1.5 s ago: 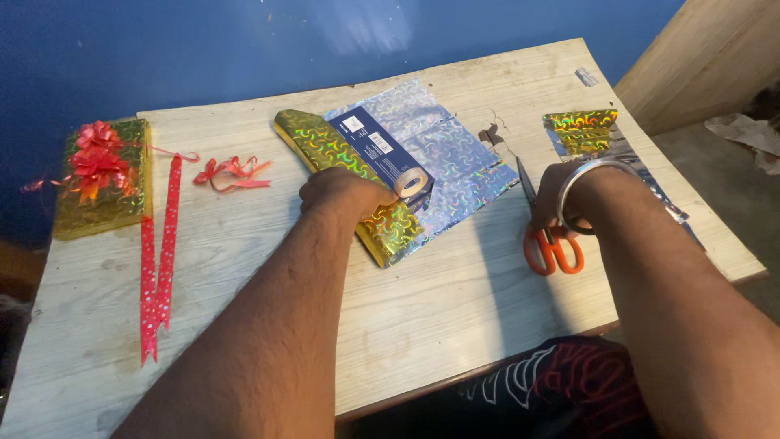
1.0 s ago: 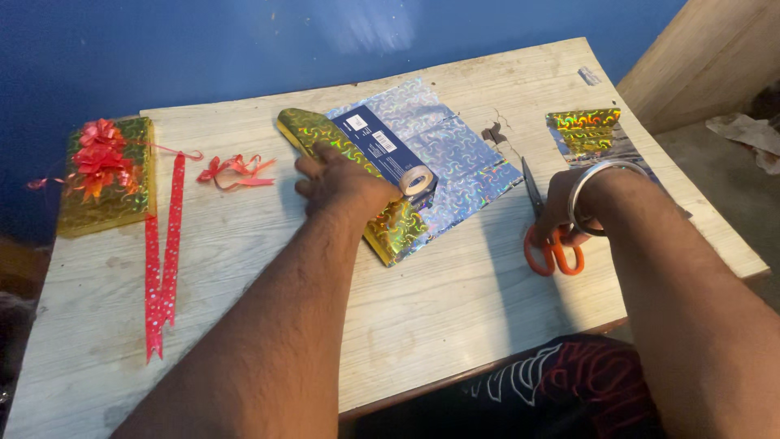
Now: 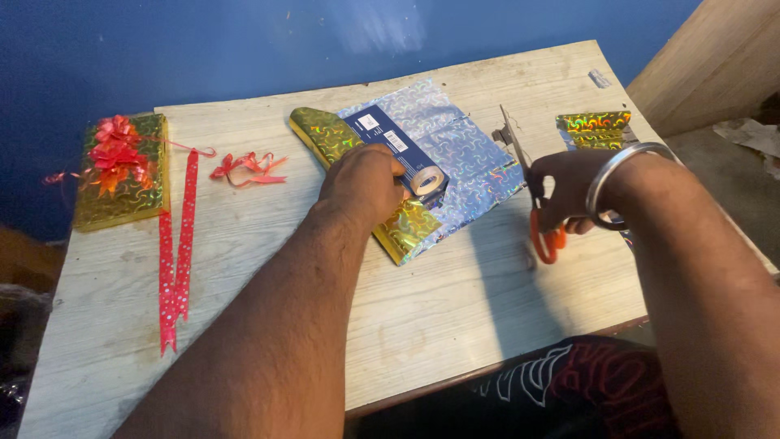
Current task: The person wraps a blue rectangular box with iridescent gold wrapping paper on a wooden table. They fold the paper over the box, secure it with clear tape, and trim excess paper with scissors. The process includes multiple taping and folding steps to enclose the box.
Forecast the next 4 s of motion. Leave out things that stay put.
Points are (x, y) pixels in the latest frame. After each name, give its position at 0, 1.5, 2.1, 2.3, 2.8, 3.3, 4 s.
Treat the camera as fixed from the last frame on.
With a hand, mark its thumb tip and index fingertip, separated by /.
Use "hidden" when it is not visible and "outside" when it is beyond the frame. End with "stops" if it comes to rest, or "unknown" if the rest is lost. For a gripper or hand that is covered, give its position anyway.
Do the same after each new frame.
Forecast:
orange-handled scissors: (533, 189) (527, 216) (492, 159) (487, 157) (479, 157) (509, 211) (482, 214)
left hand: (405, 193)/(400, 173) (408, 191)/(400, 167) (413, 108)/(413, 114) (416, 118)/(409, 117) (375, 112)/(370, 120) (357, 167)/(368, 130) (407, 177)/(424, 150)
right hand: (538, 232)/(533, 210) (549, 245)/(536, 223) (507, 203)/(510, 156) (497, 197)/(498, 151) (496, 194)/(497, 157) (534, 254)/(530, 209) (513, 254)/(502, 213)

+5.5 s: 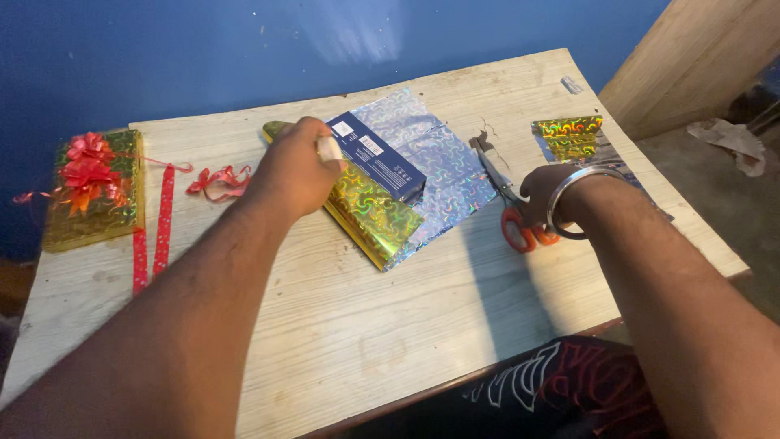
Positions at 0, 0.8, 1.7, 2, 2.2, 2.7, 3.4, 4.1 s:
orange-handled scissors: (506, 193) (471, 180) stops
roll of clear tape: (328, 150) (288, 214) (306, 201) (312, 196) (317, 193) (356, 135) (351, 140) (351, 153)
blue rectangular box: (374, 156) (355, 162) (345, 165) (347, 165) (370, 189) stops
large iridescent gold wrapping paper sheet: (390, 173) (361, 179) (345, 186) (349, 184) (360, 215) stops
left hand: (337, 160)/(324, 129) (313, 197)/(313, 200) (323, 192)/(312, 162) (348, 222)/(318, 181) (354, 172)/(335, 169) (358, 142)/(365, 105) (363, 138)/(370, 113) (360, 164)/(361, 116)
right hand: (525, 222)/(537, 216) (405, 179)/(406, 172) (366, 214)/(387, 184) (376, 209)/(387, 183) (390, 174)/(396, 163) (385, 158)/(375, 127) (378, 142)/(381, 135) (378, 153)/(375, 152)

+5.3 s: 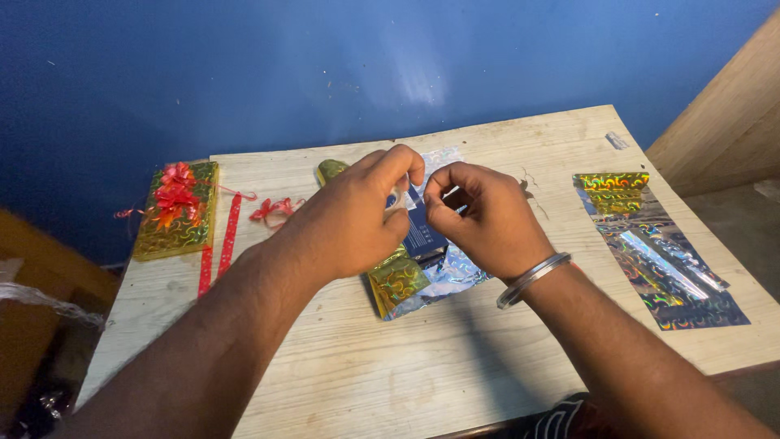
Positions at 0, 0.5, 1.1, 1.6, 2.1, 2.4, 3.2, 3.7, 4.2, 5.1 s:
orange-handled scissors: (519, 231) (519, 231) (519, 231) (519, 231) (519, 231) (519, 231) (519, 231) (519, 231) (539, 246) (546, 208)
roll of clear tape: (396, 195) (392, 199) (392, 201) (394, 169) (421, 172) (418, 171) (409, 181) (405, 188) (385, 186) (380, 190)
left hand: (405, 214)/(413, 181) (407, 213)/(419, 194) (406, 212)/(419, 197) (412, 187)/(408, 136) (407, 165)/(404, 144) (409, 157)/(412, 159) (398, 166)/(402, 170) (391, 165)/(393, 168) (374, 159)/(372, 163) (370, 165)/(369, 170)
right hand: (429, 207)/(430, 202) (429, 197)/(425, 198) (430, 186)/(425, 192) (417, 184)/(401, 189) (425, 177)/(417, 181) (422, 181)/(416, 186) (414, 187)/(407, 196) (409, 184)/(407, 207) (535, 260)/(553, 263) (562, 240)/(551, 220)

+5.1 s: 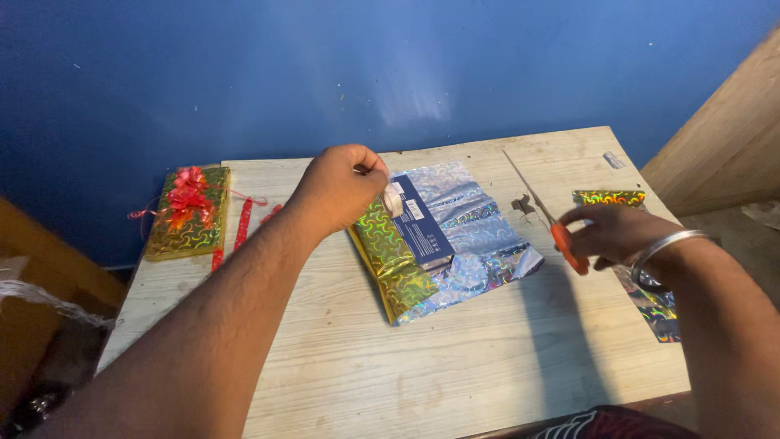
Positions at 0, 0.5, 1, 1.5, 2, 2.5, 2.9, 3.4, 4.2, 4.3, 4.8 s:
orange-handled scissors: (552, 223) (486, 217) (469, 220) (472, 222) (479, 218) (472, 223) (473, 225) (559, 239) stops
roll of clear tape: (392, 200) (389, 205) (394, 223) (390, 224) (387, 220) (394, 225) (388, 231) (373, 236) (403, 262) stops
left hand: (384, 175)/(382, 180) (383, 180)/(382, 186) (395, 200)/(393, 203) (397, 199)/(395, 201) (392, 189)/(395, 196) (401, 201)/(402, 203) (401, 198)/(402, 202) (376, 193)/(378, 191) (395, 191)/(398, 193) (398, 190)/(400, 193) (407, 190)/(408, 190)
right hand: (567, 255)/(557, 236) (522, 245)/(501, 209) (498, 243)/(486, 211) (497, 239)/(483, 214) (508, 237)/(497, 217) (500, 248)/(489, 222) (496, 245)/(487, 224) (557, 250)/(568, 251) (425, 195)/(419, 200) (426, 193)/(420, 197) (431, 195)/(427, 198)

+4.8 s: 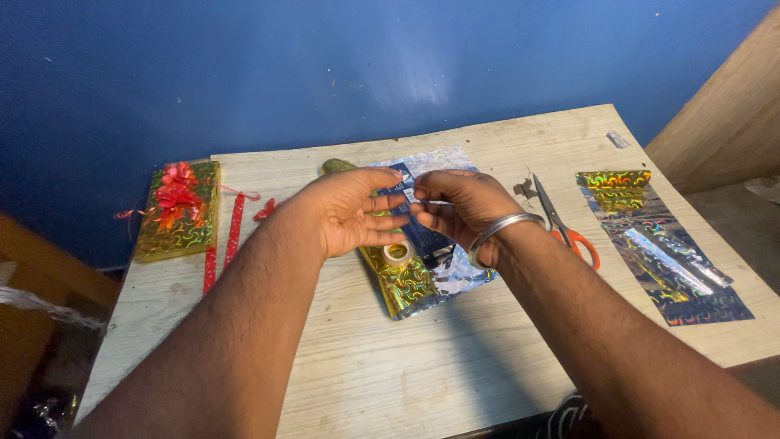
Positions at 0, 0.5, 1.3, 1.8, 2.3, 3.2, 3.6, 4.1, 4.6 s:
roll of clear tape: (397, 252) (399, 257) (338, 237) (302, 224) stops
blue rectangular box: (414, 219) (414, 219) (400, 212) (401, 217) (395, 214) (407, 197) (411, 209) (413, 215) (416, 205)
left hand: (398, 177)/(400, 177) (407, 248)/(391, 227) (330, 244)/(310, 234) (373, 226)/(336, 208) (362, 204)/(357, 208) (367, 181)/(377, 188) (371, 200)/(375, 202) (383, 211)/(361, 212) (443, 286)/(433, 209)
right hand: (423, 182)/(419, 185) (438, 186)/(436, 187) (426, 237)/(433, 188) (437, 221)/(444, 190) (421, 240)/(432, 198) (433, 214)/(446, 185) (441, 238)/(454, 185) (452, 242)/(456, 183) (450, 220)/(448, 182)

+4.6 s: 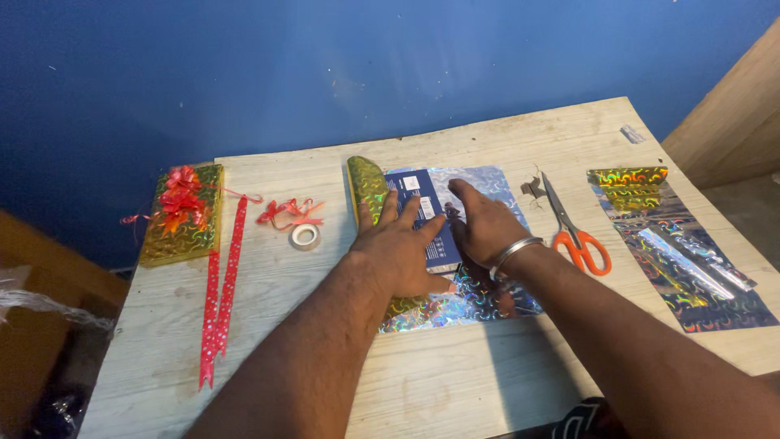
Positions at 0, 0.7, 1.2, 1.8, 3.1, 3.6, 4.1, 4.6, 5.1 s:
blue rectangular box: (422, 215) (416, 204) (417, 217) (420, 220) (431, 222) (431, 230) stops
left hand: (451, 295)/(441, 213) (452, 233)/(433, 190) (388, 205)/(381, 178) (397, 211)/(388, 180) (450, 204)/(408, 161) (458, 226)/(410, 167) (399, 171)/(366, 154) (383, 212)/(360, 167) (398, 256)/(380, 182)
right hand: (458, 223)/(456, 183) (453, 219)/(458, 172) (432, 223)/(449, 172) (433, 230)/(453, 179) (469, 261)/(476, 182) (469, 240)/(476, 184) (455, 221)/(467, 179) (435, 239)/(458, 187) (433, 237)/(468, 179)

